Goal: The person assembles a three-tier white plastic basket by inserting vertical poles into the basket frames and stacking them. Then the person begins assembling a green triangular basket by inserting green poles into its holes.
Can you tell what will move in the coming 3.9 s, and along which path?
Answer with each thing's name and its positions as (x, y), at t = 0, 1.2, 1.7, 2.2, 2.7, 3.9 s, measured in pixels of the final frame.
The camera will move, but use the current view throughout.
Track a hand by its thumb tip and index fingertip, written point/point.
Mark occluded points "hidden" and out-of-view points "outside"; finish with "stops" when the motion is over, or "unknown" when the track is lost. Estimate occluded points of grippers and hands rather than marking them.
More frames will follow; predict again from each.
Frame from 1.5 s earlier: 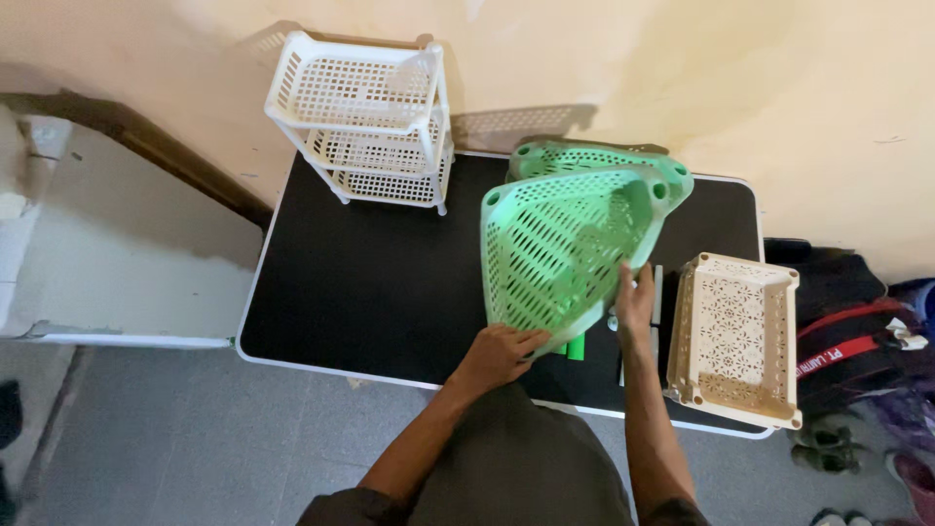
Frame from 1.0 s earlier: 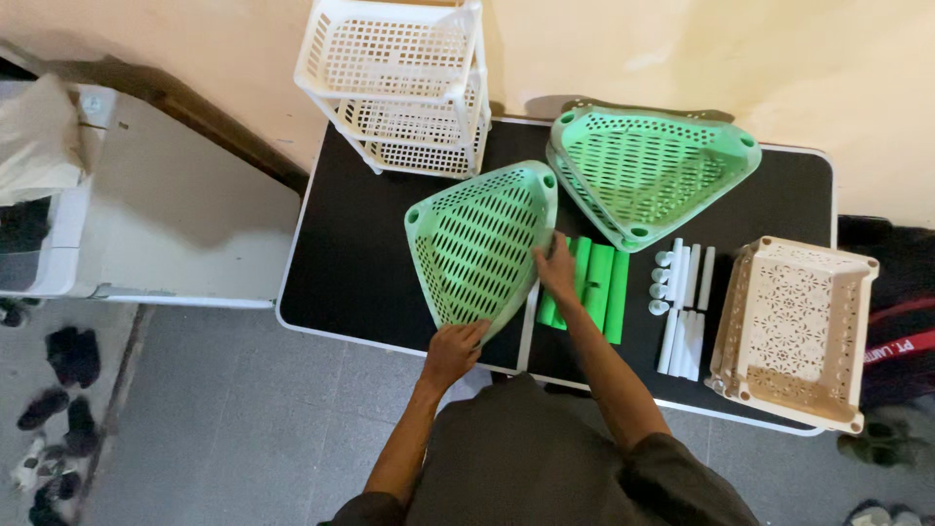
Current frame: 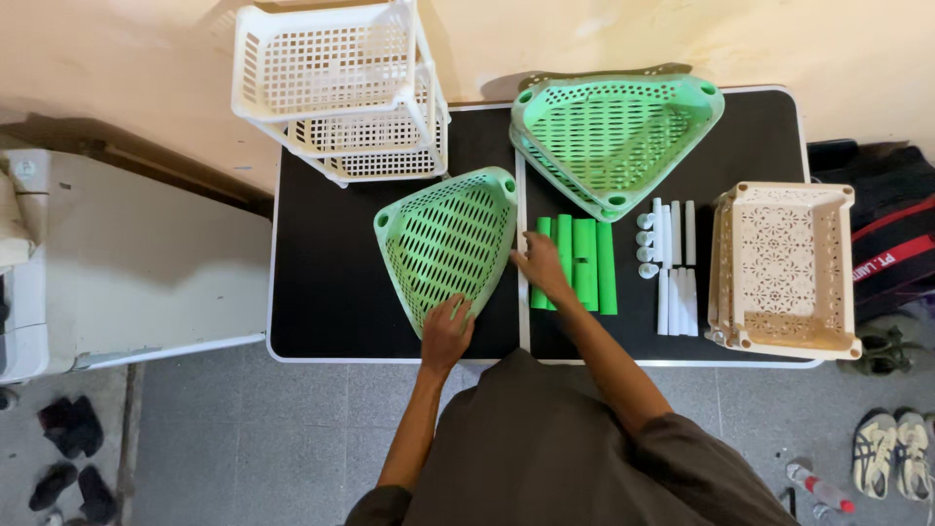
short green tube: (584, 282) (597, 284) (651, 221) (628, 222) (619, 221) (517, 262)
left hand: (472, 318)/(467, 302) (601, 308)/(597, 264) (640, 222)/(633, 184) (619, 220)/(610, 177) (604, 237)/(594, 212) (443, 284)/(431, 270)
right hand: (512, 252)/(527, 230) (595, 287)/(600, 277) (649, 224)/(647, 207) (620, 234)/(628, 207) (606, 232)/(613, 205) (501, 270)/(507, 260)

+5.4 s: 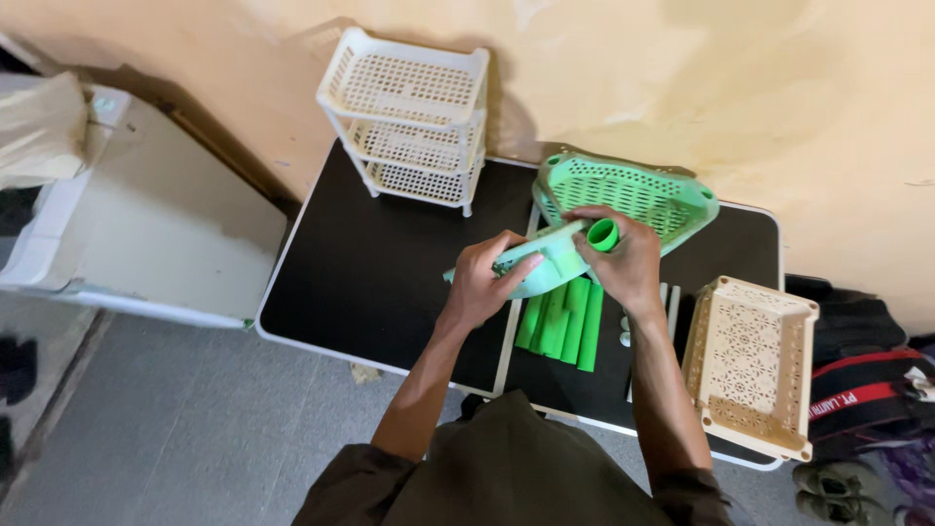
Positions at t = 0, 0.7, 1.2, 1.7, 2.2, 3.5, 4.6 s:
green triangular basket: (535, 263) (558, 274) (557, 268) (577, 188) (597, 193) (644, 174) (601, 232)
short green tube: (602, 235) (601, 250) (604, 250) (625, 247) (634, 259) (665, 299) hidden
left hand: (538, 257)/(527, 249) (556, 255)/(531, 219) (553, 232)/(551, 223) (571, 244)/(573, 227) (572, 256)/(593, 226) (618, 297)/(634, 280) (527, 222)/(538, 210)
right hand: (574, 235)/(574, 211) (591, 251)/(597, 226) (576, 266)/(588, 231) (595, 268)/(609, 218) (601, 278)/(624, 237) (728, 249)/(698, 227) (565, 331)/(573, 300)

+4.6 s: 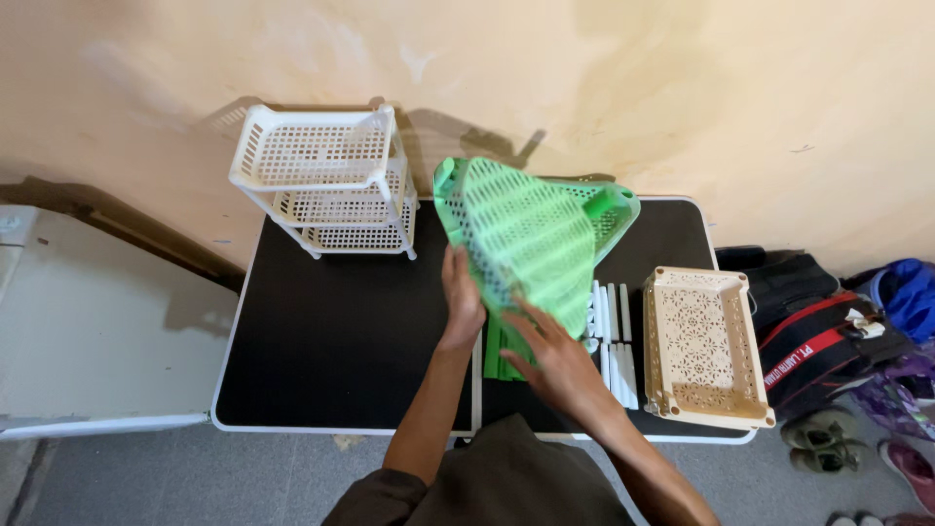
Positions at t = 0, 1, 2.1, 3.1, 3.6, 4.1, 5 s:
green triangular basket: (526, 245) (527, 278) (390, 323) (381, 329) stops
short green tube: (527, 307) (527, 307) (527, 307) (527, 307) (527, 307) (536, 309) (563, 268)
left hand: (460, 248)/(470, 235) (506, 333)/(503, 310) (405, 376)/(405, 368) (413, 347)/(413, 336) (537, 308)/(537, 298) (546, 320)/(539, 273) (564, 277)/(556, 247)
right hand: (508, 348)/(510, 316) (619, 210)/(589, 218) (431, 277)/(429, 264) (448, 279)/(454, 264) (579, 293)/(583, 283) (553, 308)/(556, 301) (568, 263)/(574, 251)

